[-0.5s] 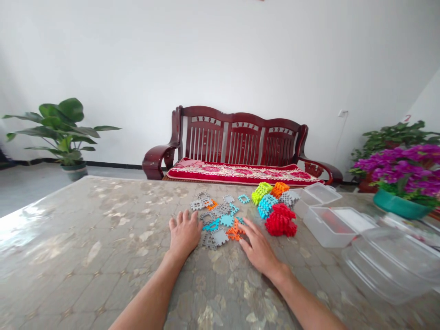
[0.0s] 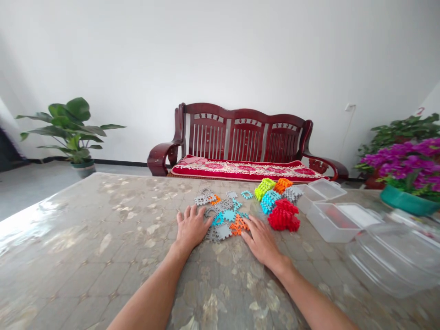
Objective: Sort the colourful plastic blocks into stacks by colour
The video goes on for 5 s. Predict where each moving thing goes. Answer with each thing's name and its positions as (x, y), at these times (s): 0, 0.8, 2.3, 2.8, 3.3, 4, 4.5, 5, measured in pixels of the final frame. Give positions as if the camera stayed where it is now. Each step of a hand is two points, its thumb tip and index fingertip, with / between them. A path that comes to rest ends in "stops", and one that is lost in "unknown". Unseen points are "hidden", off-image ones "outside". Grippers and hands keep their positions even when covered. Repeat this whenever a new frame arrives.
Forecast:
grey gear piece: (223, 232) (223, 232) (223, 232) (235, 218) (244, 212) (273, 181) (279, 184) (284, 187)
right hand: (244, 232)/(242, 219) (245, 231)/(242, 219) (239, 237)/(232, 222) (238, 220)/(238, 227) (241, 216)/(242, 208) (270, 183)/(275, 173) unknown

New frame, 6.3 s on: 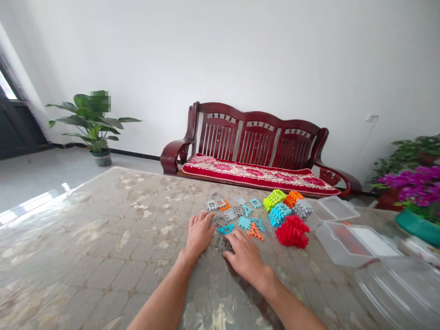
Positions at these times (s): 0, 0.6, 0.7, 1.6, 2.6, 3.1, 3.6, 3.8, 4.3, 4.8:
grey lattice square piece: (223, 244) (239, 231) (242, 228) (281, 201) (302, 205) (302, 204) (301, 207) hidden hidden hidden
right hand: (226, 253)/(224, 243) (246, 223)/(241, 225) (248, 223)/(244, 221) (278, 210)/(275, 194) (301, 200)/(305, 191) (299, 203)/(303, 194) unknown

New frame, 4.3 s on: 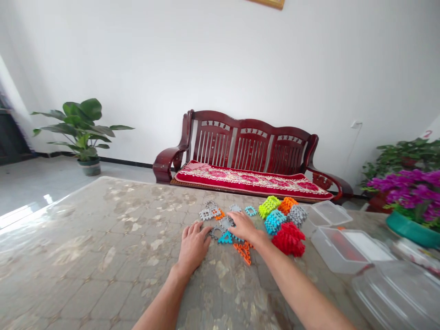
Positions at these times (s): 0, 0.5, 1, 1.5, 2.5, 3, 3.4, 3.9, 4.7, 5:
grey gear piece: (225, 223) (226, 223) (225, 223) (228, 221) (239, 232) (297, 200) (299, 207) hidden hidden hidden
left hand: (207, 237)/(211, 229) (207, 237)/(212, 229) (207, 237)/(212, 228) (207, 236)/(211, 228) (207, 237)/(211, 228) (207, 236)/(211, 228) (207, 236)/(211, 228) (207, 236)/(211, 228) (205, 227)/(203, 215) (210, 213)/(206, 203)
right hand: (231, 227)/(225, 215) (236, 223)/(230, 220) (226, 228)/(224, 217) (234, 221)/(229, 220) (239, 237)/(237, 225) (295, 202)/(300, 195) (298, 205)/(305, 200) (284, 208)/(279, 204) (247, 235)/(245, 228) (249, 234)/(246, 227)

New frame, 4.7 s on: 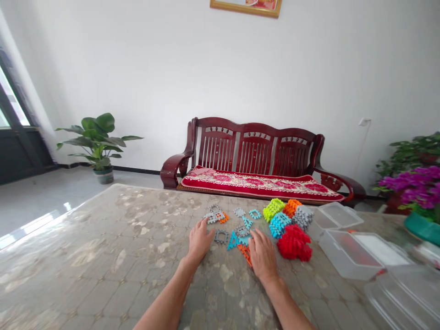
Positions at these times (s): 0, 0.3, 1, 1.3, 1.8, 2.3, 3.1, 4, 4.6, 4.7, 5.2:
left hand: (209, 230)/(208, 218) (214, 217)/(211, 207) (245, 217)/(247, 213) (256, 226)/(258, 216) (253, 251)/(253, 229) (251, 233)/(247, 221) (226, 232)/(224, 220) (242, 261)/(237, 235) (202, 238)/(200, 227) (198, 239)/(197, 229) (201, 240)/(202, 229)
right hand: (251, 239)/(249, 231) (253, 237)/(250, 231) (259, 233)/(252, 229) (262, 232)/(253, 230) (263, 232)/(256, 226) (264, 232)/(257, 227) (252, 234)/(250, 227) (258, 223)/(249, 221) (258, 223)/(249, 224) stops

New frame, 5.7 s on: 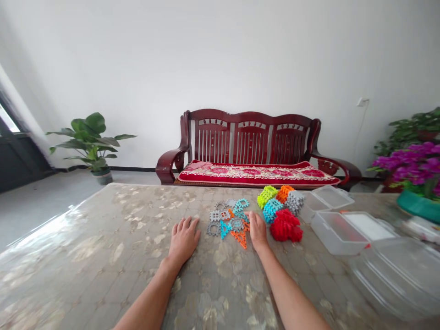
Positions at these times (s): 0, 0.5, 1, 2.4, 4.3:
grey square frame piece: (237, 225) (237, 225) (237, 224) (244, 221) (274, 197)
right hand: (252, 211)/(244, 214) (249, 213)/(243, 214) (243, 220)/(241, 215) (243, 220)/(247, 212) (272, 198)/(274, 191)

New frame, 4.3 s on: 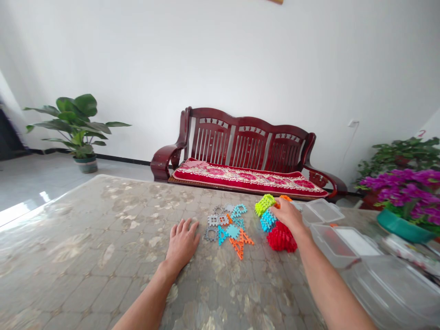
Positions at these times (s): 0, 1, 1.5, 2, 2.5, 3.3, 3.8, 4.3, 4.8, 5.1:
grey square frame piece: (274, 206) (273, 210) (283, 208) (293, 205) hidden hidden hidden hidden hidden hidden
small grey gear piece: (229, 208) (229, 208) (229, 208) (229, 208) (229, 208) (225, 212) (230, 228) (227, 226) stops

